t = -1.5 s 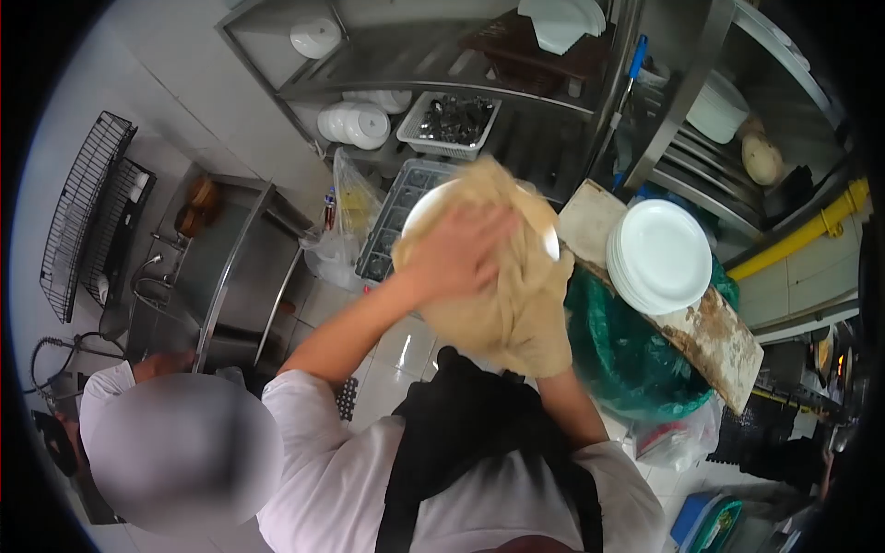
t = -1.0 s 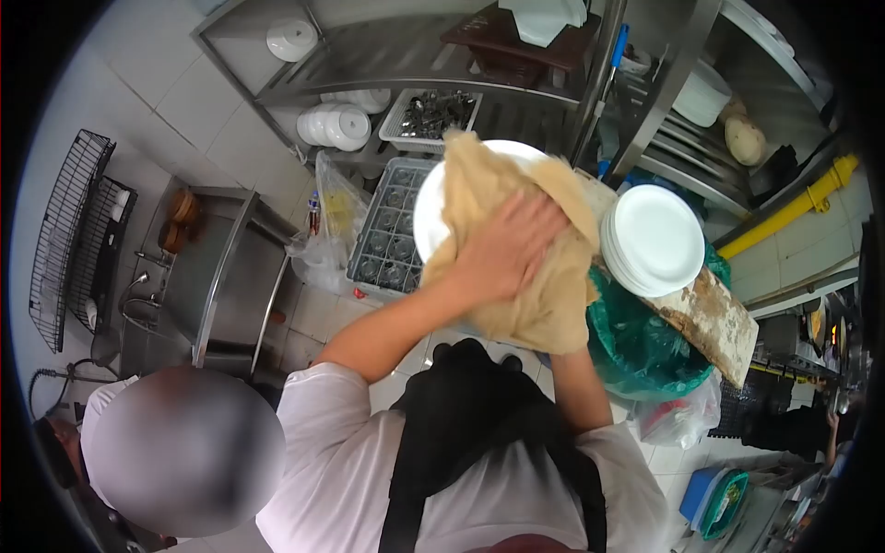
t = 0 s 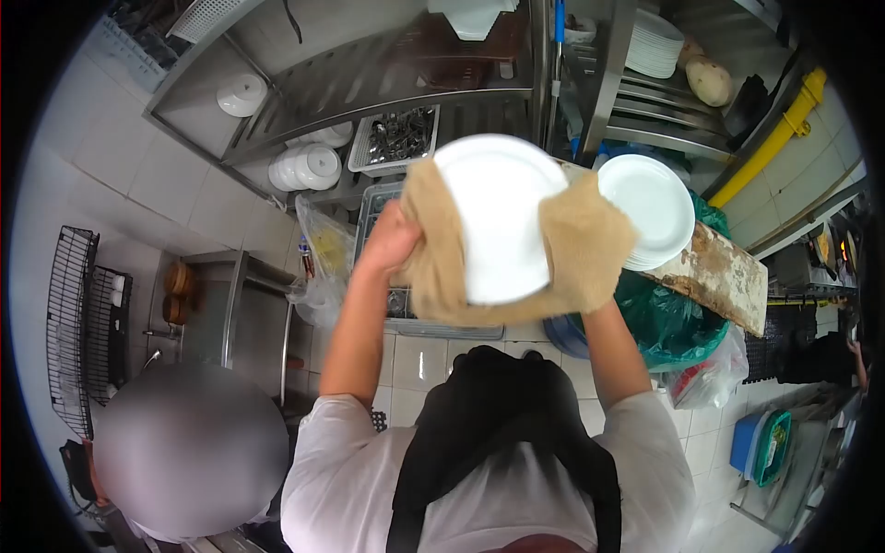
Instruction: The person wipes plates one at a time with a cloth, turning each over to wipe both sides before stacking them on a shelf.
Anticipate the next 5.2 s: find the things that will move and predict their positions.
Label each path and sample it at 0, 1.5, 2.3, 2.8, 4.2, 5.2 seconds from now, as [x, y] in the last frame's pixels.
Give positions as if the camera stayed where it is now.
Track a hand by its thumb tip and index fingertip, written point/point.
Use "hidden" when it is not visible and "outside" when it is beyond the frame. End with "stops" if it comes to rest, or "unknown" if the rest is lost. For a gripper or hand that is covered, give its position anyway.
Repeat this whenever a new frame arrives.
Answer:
tan cloth: [532, 283] [471, 284] [582, 296] [620, 280] [535, 176] [510, 316]
white plate: [498, 218] [494, 229] [606, 211] [644, 204] stops
white plate: [472, 10] [472, 10] [472, 10] [472, 10] [422, 32] [504, 225]
left hand: [434, 222]/[445, 208] [447, 262]/[443, 232] [566, 187]/[563, 183] [534, 244]/[515, 246] [370, 14]/[364, 15] [306, 317]/[302, 296]
right hand: [545, 244]/[550, 230] [515, 237]/[515, 232] [603, 323]/[615, 314] [627, 264]/[638, 225] [514, 158]/[526, 141] [553, 249]/[581, 214]

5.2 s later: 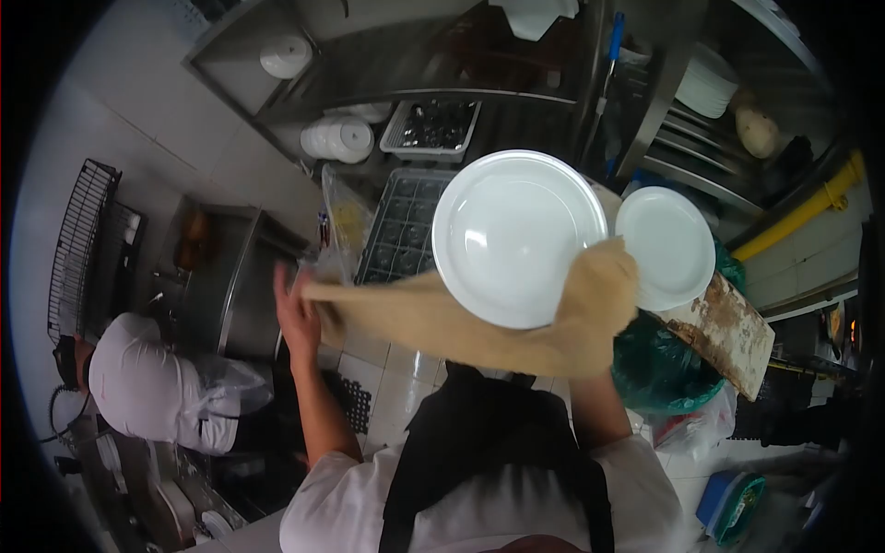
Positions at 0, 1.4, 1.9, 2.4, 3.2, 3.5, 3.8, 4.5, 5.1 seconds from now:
tan cloth: [505, 332] [531, 291] [506, 296] [488, 302] [501, 299] [531, 278] [537, 300] [520, 315] [583, 333]
white plate: [519, 238] [506, 231] [481, 280] [505, 240] [505, 210] [511, 194] [508, 240] [521, 253] [632, 245]
left hand: [307, 291]/[307, 270] [530, 304]/[556, 252] [523, 251]/[540, 230] [451, 235]/[457, 228] [461, 249]/[462, 240] [433, 202]/[434, 194] [443, 256]/[455, 236] [493, 299]/[501, 276] [600, 209]/[599, 212]
right hand: [561, 275]/[597, 245] [507, 280]/[537, 244] [549, 267]/[547, 253] [540, 279]/[555, 274] [522, 281]/[537, 266] [543, 258]/[566, 241] [557, 256]/[566, 238] [549, 292]/[569, 266] [576, 360]/[588, 335]

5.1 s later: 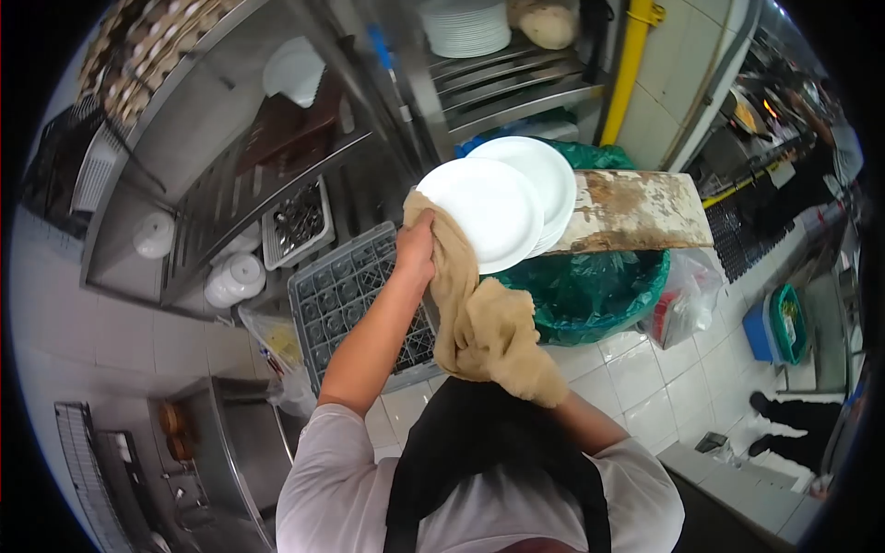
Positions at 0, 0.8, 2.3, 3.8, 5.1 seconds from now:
tan cloth: [484, 318] [410, 267] [388, 279] [343, 330] [378, 320]
white plate: [478, 214] [524, 187] stops
white plate: [295, 71] [295, 71] [305, 269] [323, 329] [313, 265]
left hand: [430, 207]/[436, 209] [320, 167]/[315, 157] [298, 274]/[319, 260] [317, 306]/[321, 272] [296, 326]/[299, 310]
right hand: [491, 344]/[481, 319] [386, 266]/[385, 226] [349, 288]/[349, 264] [371, 315]/[361, 300] [365, 300]/[368, 277]

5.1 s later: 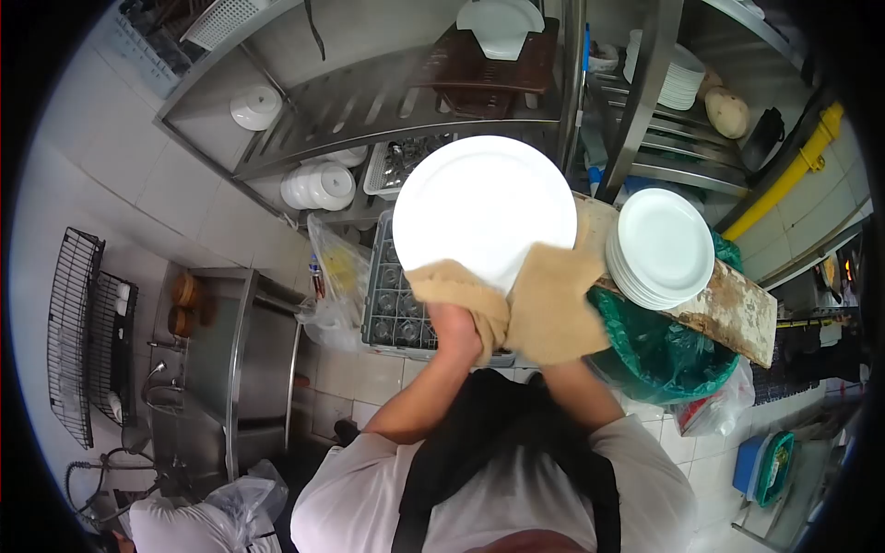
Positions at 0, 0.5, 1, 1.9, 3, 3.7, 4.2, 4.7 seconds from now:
tan cloth: [526, 307] [514, 305] [522, 296] [613, 345] [556, 190] [566, 232] [553, 286] [487, 380]
white plate: [484, 221] [489, 216] [537, 266] [642, 247] [665, 240] stops
white plate: [499, 24] [499, 24] [499, 24] [499, 24] [505, 19] [463, 21] [432, 246] [476, 291]
left hand: [433, 273]/[436, 257] [447, 277]/[446, 263] [530, 329]/[534, 289] [613, 223]/[617, 219] [498, 6]/outside [419, 5]/[410, 4] [494, 303]/[496, 282] [363, 286]/[347, 260]
right hand: [518, 281]/[538, 261] [514, 277]/[528, 263] [492, 268]/[509, 251] [612, 358]/[620, 327] [539, 184]/[544, 171] [539, 210]/[553, 193] [499, 297]/[510, 243] [497, 355]/[501, 305]

